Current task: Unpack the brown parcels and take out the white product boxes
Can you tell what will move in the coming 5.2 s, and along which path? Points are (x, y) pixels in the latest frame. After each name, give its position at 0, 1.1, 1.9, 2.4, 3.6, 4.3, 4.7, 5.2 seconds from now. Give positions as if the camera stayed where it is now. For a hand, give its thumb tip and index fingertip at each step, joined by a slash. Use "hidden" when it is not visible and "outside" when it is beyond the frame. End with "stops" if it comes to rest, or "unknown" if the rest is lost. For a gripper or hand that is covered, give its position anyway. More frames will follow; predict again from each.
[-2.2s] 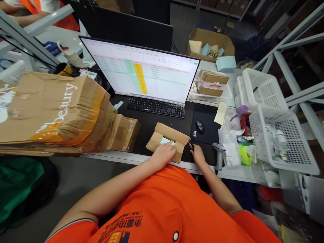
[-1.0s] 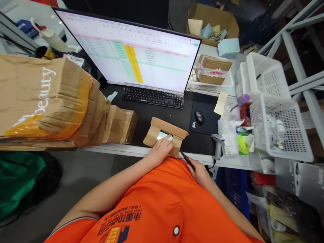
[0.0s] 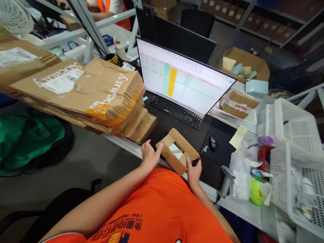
small brown cardboard parcel: (177, 151) (163, 161) (162, 156) (164, 157) (160, 159) (159, 160) (178, 164) (178, 164)
black utility knife: (195, 162) (188, 164) (202, 156) (195, 158) stops
white product box: (176, 151) (176, 151) (176, 151) (176, 151) (157, 160) (160, 159) (220, 150) (198, 149)
left hand: (163, 146)/(155, 140) (171, 155)/(173, 152) (173, 142)/(168, 145) (160, 165)/(162, 160) (139, 166)/(144, 151) (139, 166)/(146, 149) (156, 162)/(157, 143) (189, 155)/(186, 135)
right hand: (188, 158)/(191, 156) (196, 165)/(192, 158) (202, 157)/(200, 153) (166, 167)/(165, 158) (163, 155)/(165, 153) (164, 169)/(160, 154) (230, 167)/(231, 150) (217, 158)/(210, 150)

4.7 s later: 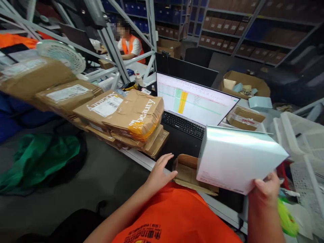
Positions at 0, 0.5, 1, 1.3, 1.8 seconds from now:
white product box: (235, 159) (216, 160) (199, 139) (199, 139) (197, 140)
gray barcode scanner: (248, 194) (248, 194) (246, 187) (244, 182) (245, 175)
left hand: (176, 172)/(175, 155) (209, 162)/(202, 147) (199, 143)/(189, 137) (200, 146)/(189, 136) (198, 148)/(184, 136)
right hand: (248, 174)/(246, 159) (234, 167)/(225, 161) unknown

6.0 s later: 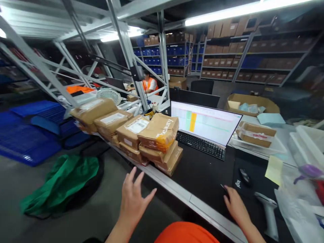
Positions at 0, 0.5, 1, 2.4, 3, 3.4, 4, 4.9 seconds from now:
gray barcode scanner: (268, 212) (268, 212) (268, 212) (265, 208) (234, 194) (277, 216) (274, 209) (274, 209)
brown parcel with orange tape: (159, 132) (165, 129) (151, 138) (196, 173) (199, 175) (200, 178) (202, 184) (204, 180)
left hand: (151, 186)/(145, 174) (167, 146)/(170, 135) (168, 157)/(142, 141) (188, 173)/(184, 165) (190, 170)/(186, 163) (192, 172)/(188, 175) (194, 188)/(189, 174) (205, 184)/(199, 169)
right hand: (226, 195)/(224, 187) (240, 174)/(244, 169) (240, 175)/(243, 170) (258, 200)/(259, 203) (230, 192)/(230, 195) (270, 212)/(284, 213) (240, 175)/(244, 170) (239, 178)/(241, 174)

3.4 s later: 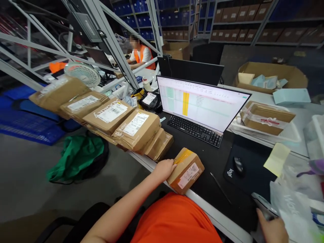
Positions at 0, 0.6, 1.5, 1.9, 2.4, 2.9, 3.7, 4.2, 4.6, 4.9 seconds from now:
black utility knife: (221, 188) (221, 188) (221, 188) (219, 181) (215, 190) (216, 186) (190, 155) (214, 190) (205, 161) (188, 163)
brown parcel with orange tape: (185, 171) (186, 178) (188, 174) (191, 173) (195, 163) (192, 166) (191, 168) (191, 168) (189, 169) (176, 170)
left hand: (176, 166)/(173, 167) (175, 183)/(174, 166) (188, 180)/(185, 162) (190, 175)/(193, 177) (189, 167)/(194, 159) (187, 170)/(195, 166) (185, 173)/(185, 172) (185, 170)/(192, 167) (185, 169)/(181, 167) (177, 165)/(171, 156)
right hand: (257, 206)/(274, 206) (234, 165)/(239, 159) (231, 170)/(234, 166) (222, 189)/(220, 186) (224, 200)/(219, 187) (231, 192)/(220, 181) (195, 158)/(192, 156) (223, 197)/(216, 190) (199, 170)/(202, 163) (183, 173)/(186, 168)

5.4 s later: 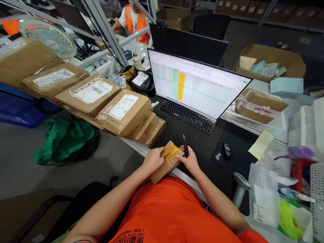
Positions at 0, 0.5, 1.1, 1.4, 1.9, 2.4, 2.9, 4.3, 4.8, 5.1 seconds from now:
black utility knife: (186, 146) (191, 164) (188, 155) (190, 166) (184, 154) (208, 144) stops
brown parcel with orange tape: (166, 162) (167, 166) (166, 156) (165, 159) (165, 159) (167, 162) (165, 170) (169, 168) (189, 168) (196, 168)
white product box: hidden (168, 155) (168, 155) (168, 155) (168, 155) (168, 155) (168, 155) (166, 165) (197, 155) (208, 151)
left hand: (161, 158)/(168, 152) (163, 156)/(167, 157) (168, 168)/(170, 155) (156, 165)/(161, 158) (156, 167)/(163, 161) (168, 166)/(169, 168) (160, 175)/(159, 182) (140, 174)/(152, 153) (168, 170)/(170, 147) (170, 172)/(172, 152)
right hand: (176, 156)/(181, 148) (184, 174)/(186, 166) (184, 159)/(183, 157) (195, 166)/(190, 161) (192, 148)/(184, 149) (187, 160)/(189, 147) (182, 157)/(183, 152) (182, 172)/(175, 156) (213, 168)/(218, 154) (233, 160)/(235, 151)

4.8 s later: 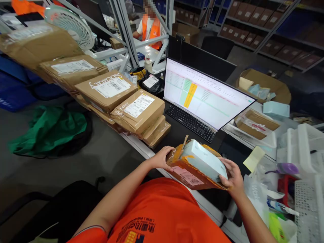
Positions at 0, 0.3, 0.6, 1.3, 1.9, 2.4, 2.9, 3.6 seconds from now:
gray barcode scanner: (237, 196) (237, 196) (237, 196) (235, 190) (204, 173) (221, 184) (210, 178) hidden
brown parcel with orange tape: (192, 173) (198, 174) (183, 156) (190, 160) stops
white product box: (204, 161) (213, 158) (259, 138) (181, 145) (185, 145) (183, 146) (183, 145) (195, 160)
left hand: (174, 173)/(176, 150) (176, 174)/(177, 155) (171, 158)/(166, 154) (179, 152)/(173, 147) (182, 153)/(174, 147) (180, 155)/(172, 148) (181, 155)/(172, 148) (188, 164)/(185, 152)
right hand: (218, 174)/(223, 162) (236, 169)/(237, 161) (265, 162)/(260, 152) (225, 177)/(226, 177) (207, 179)/(205, 179) (218, 186)/(218, 191) (210, 183)/(209, 188) unknown

